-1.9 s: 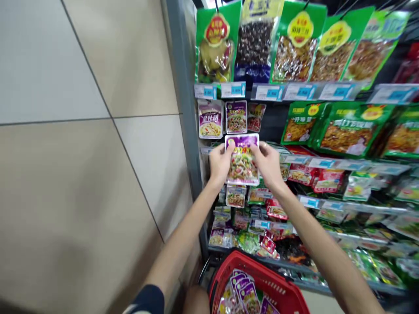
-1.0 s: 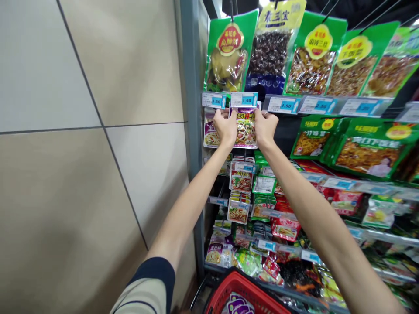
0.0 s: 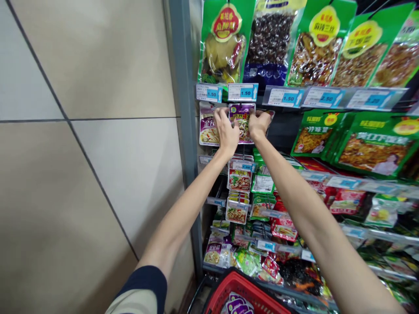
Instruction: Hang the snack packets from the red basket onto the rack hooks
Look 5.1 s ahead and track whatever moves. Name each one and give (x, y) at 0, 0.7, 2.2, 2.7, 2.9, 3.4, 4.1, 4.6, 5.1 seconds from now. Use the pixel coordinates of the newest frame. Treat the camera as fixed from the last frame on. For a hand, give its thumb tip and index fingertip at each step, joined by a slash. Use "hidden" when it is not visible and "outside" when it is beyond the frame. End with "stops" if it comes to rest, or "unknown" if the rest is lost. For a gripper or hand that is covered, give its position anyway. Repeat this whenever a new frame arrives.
purple snack packet: hidden hidden hidden outside outside (248, 261) (241, 126) (238, 124) (240, 121)
left hand: (238, 119)/(235, 111) (231, 111)/(232, 115) (211, 289)/(205, 307) (206, 287)/(202, 304) (208, 287)/(204, 303) (244, 244)/(244, 245) (229, 108)/(230, 113) (228, 105)/(227, 112) (243, 138)/(244, 127)
right hand: (251, 104)/(249, 114) (256, 109)/(252, 112) outside outside outside (256, 249)/(254, 253) (249, 101)/(246, 117) (246, 99)/(244, 114) (247, 106)/(247, 116)

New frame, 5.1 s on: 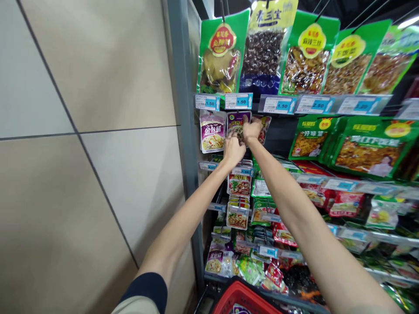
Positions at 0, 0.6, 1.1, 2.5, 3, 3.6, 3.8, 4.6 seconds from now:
purple snack packet: (238, 128) (238, 130) (237, 127) hidden hidden (241, 119) hidden hidden
purple snack packet: hidden hidden hidden hidden outside (242, 148) (237, 135) (237, 131)
left hand: (242, 144)/(242, 134) (232, 126)/(232, 127) (230, 107)/(228, 113) outside (218, 307)/outside (233, 134)/(234, 143) (226, 122)/(227, 128) (228, 132)/(229, 122)
right hand: (244, 114)/(244, 123) (250, 122)/(248, 128) (249, 102)/(248, 115) unknown

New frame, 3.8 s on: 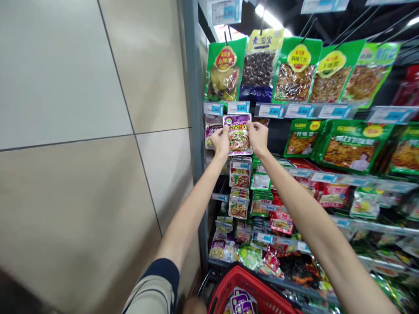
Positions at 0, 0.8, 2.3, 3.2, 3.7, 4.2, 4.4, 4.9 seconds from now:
purple snack packet: hidden hidden hidden hidden (246, 300) (258, 303) (251, 276) (237, 144)
left hand: (228, 123)/(230, 128) (230, 132)/(231, 123) (223, 215)/(229, 223) (216, 284)/(212, 296) (217, 284)/(214, 295) (234, 291)/(234, 293) (243, 260)/(243, 261) (228, 136)/(231, 141)
right hand: (248, 117)/(246, 127) (249, 121)/(248, 124) (253, 218)/(252, 215) unknown

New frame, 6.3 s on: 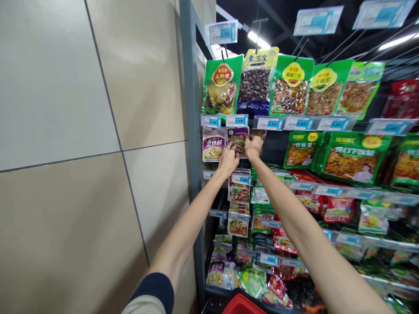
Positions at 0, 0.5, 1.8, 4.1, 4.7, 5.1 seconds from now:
purple snack packet: hidden hidden hidden (235, 159) (238, 144) (236, 143)
right hand: (246, 134)/(247, 137) (247, 144)/(248, 146) outside (243, 141)/(241, 150) (245, 124)/(243, 134) (243, 127)/(241, 134)

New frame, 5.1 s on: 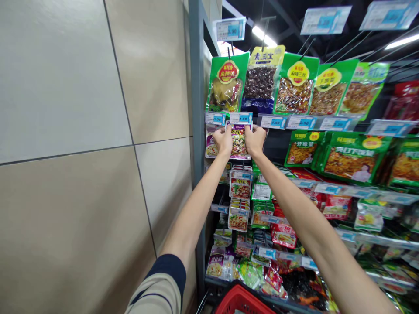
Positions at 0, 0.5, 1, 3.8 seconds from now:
left hand: (230, 123)/(231, 133) (229, 137)/(228, 134) (237, 149)/(236, 140) outside
right hand: (246, 124)/(244, 132) (248, 125)/(246, 133) (249, 130)/(249, 134) outside

